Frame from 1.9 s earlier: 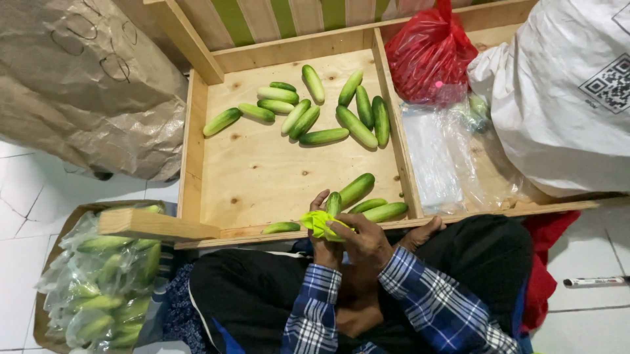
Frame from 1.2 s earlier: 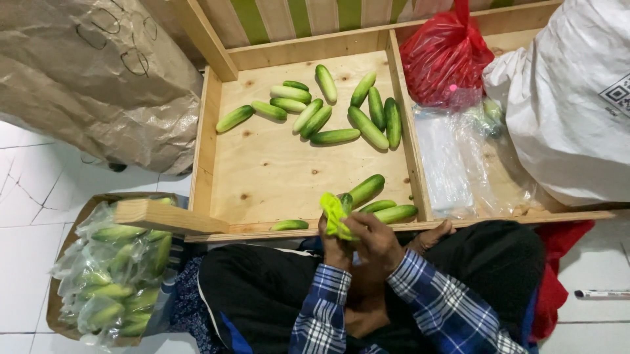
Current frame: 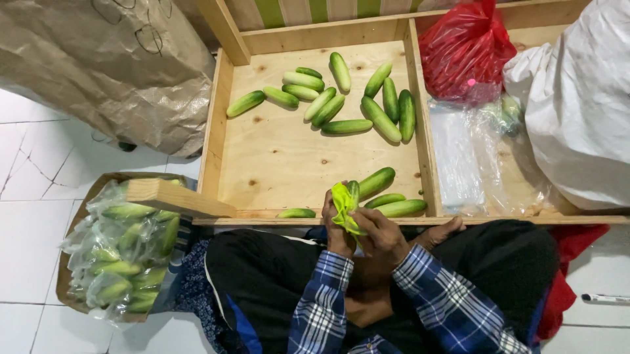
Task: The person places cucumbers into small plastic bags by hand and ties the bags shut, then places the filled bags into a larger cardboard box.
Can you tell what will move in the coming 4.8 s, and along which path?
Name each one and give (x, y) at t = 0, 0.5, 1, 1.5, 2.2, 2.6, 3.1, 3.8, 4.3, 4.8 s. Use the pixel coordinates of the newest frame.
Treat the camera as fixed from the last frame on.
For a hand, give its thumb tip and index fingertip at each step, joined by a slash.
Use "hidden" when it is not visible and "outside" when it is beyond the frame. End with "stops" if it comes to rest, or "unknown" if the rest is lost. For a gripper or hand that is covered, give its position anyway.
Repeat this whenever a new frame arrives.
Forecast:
small green cucumber: (352, 195) (349, 217) (356, 213) (341, 205) (422, 162) (443, 161) (441, 163) (372, 187) (356, 204) (313, 188)
neon yellow cloth: (344, 207) (355, 201) (372, 188) (360, 222) (360, 239) stops
small clear plastic bag: hidden hidden hidden hidden hidden hidden (462, 166) (412, 165) (379, 185) (337, 167)
left hand: (337, 194)/(344, 187) (341, 197)/(345, 186) (350, 193)/(360, 198) (334, 190)/(340, 189) (437, 157)/(427, 156) (461, 162)/(450, 161) (456, 162)/(448, 158) (366, 177)/(377, 163) (349, 193)/(363, 180) (304, 178)/(311, 165)
right hand: (354, 228)/(348, 216) (364, 208)/(362, 197) (375, 196)/(382, 181) (366, 240)/(362, 223) (457, 184)/(456, 181) (448, 185)/(446, 173) (462, 167)/(465, 162) (420, 172)/(417, 166) (386, 188)/(391, 186) (375, 192)/(373, 188)

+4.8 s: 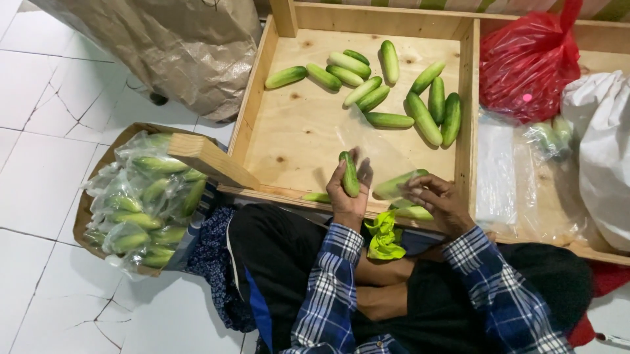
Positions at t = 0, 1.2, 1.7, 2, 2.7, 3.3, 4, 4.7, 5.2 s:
small green cucumber: (349, 174) (430, 199) (425, 188) (417, 190) (417, 188) (423, 173) (394, 187) (376, 188) (363, 184)
small clear plastic bag: (379, 157) (398, 170) (380, 173) (387, 167) (390, 159) (379, 163) (380, 182) (378, 181) (370, 177)
left hand: (343, 162)/(351, 151) (380, 173)/(399, 167) (385, 194)/(391, 176) (404, 188)/(401, 184) (390, 173)/(388, 170) (365, 166)/(364, 168) (378, 170)/(378, 173) (373, 174)/(368, 163) (358, 166)/(357, 165)
right hand: (414, 190)/(411, 185) (445, 166)/(423, 173) (405, 183)/(409, 181) (398, 184)/(402, 186) (406, 185)/(406, 174) (430, 179)/(439, 162) (386, 198)/(384, 189) (404, 179)/(394, 172) (394, 171)/(396, 166)

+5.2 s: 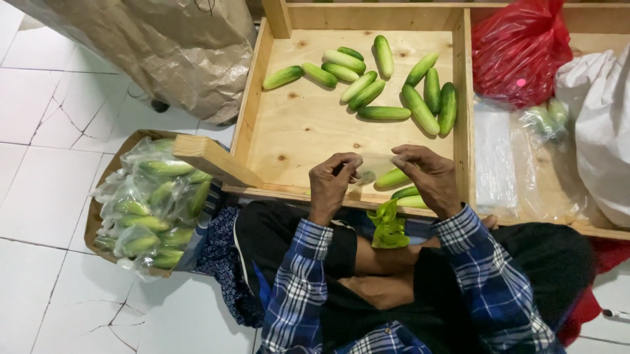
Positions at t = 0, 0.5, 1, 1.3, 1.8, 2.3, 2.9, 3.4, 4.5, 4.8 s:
small green cucumber: (365, 177) (370, 179) (376, 180) (373, 180) (368, 187) (378, 184) (379, 188) (378, 189) (362, 195) (354, 196)
small clear plastic bag: (372, 169) (373, 172) (376, 173) (376, 174) (373, 180) (382, 177) (383, 180) (381, 182) (364, 192) (360, 191)
left hand: (360, 160)/(359, 158) (362, 163)/(355, 160) (367, 162)/(358, 163) (375, 160)/(368, 162) (387, 166)/(380, 163) (384, 171)/(380, 164) (377, 167)/(384, 161) (388, 172)/(382, 167) (386, 181)/(381, 170) (371, 176)/(384, 172)
right hand: (395, 162)/(397, 157) (388, 164)/(388, 155) (393, 162)/(394, 157) (384, 161)/(385, 153) (382, 169)/(390, 142) (393, 162)/(400, 158) (389, 172)/(397, 164) (385, 166)/(391, 161) (377, 184)/(378, 170) (375, 176)/(375, 167)

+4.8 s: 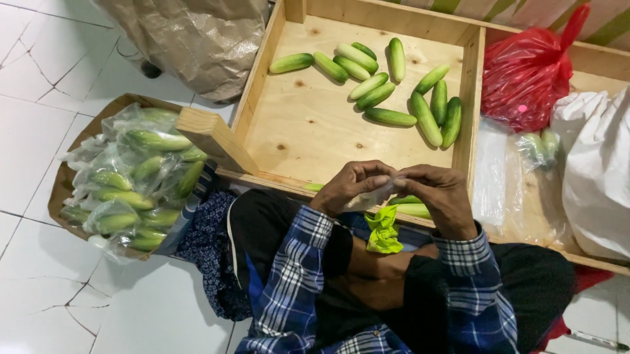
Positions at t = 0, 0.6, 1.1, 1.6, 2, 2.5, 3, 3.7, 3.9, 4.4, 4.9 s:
small green cucumber: (368, 201) (373, 208) (373, 207) (377, 208) (374, 204) (365, 171) (367, 178) (351, 183) (349, 179) (368, 174) (362, 173)
small clear plastic bag: (375, 196) (378, 199) (377, 200) (380, 202) (376, 201) (369, 166) (369, 176) (355, 183) (354, 180) (369, 177) (361, 177)
left hand: (390, 183)/(401, 180) (390, 171)/(395, 182) (393, 175)/(390, 183) (396, 179)/(395, 187) (395, 172)/(396, 181) (360, 142)/(362, 131) (361, 167)/(373, 176) (355, 177)/(367, 169) (355, 174)/(359, 167) (356, 188)/(359, 187) (357, 180)/(351, 179)
right hand: (393, 183)/(395, 174) (391, 181)/(392, 166) (395, 181)/(396, 169) (401, 181)/(399, 171) (400, 173)/(399, 165) (386, 148)/(388, 142) (376, 178)/(375, 175) (379, 199)/(378, 194) (376, 199)/(374, 196) (365, 204)/(360, 200) (363, 203)/(359, 199)

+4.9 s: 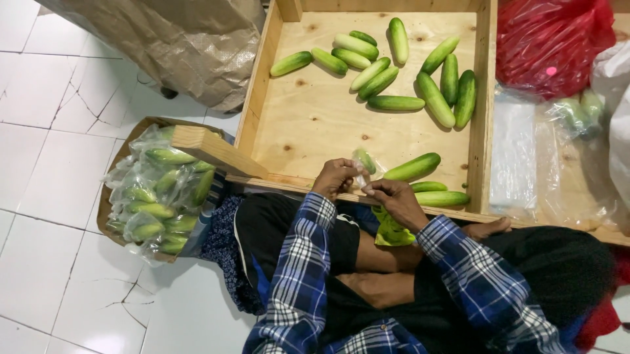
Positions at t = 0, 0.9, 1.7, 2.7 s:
small green cucumber: (365, 161) (369, 184) (367, 180) (363, 176)
small clear plastic bag: (364, 166) (369, 184) stops
right hand: (366, 192)/(362, 189) (371, 173)/(365, 173) (363, 181)/(364, 170) (367, 183)/(368, 182)

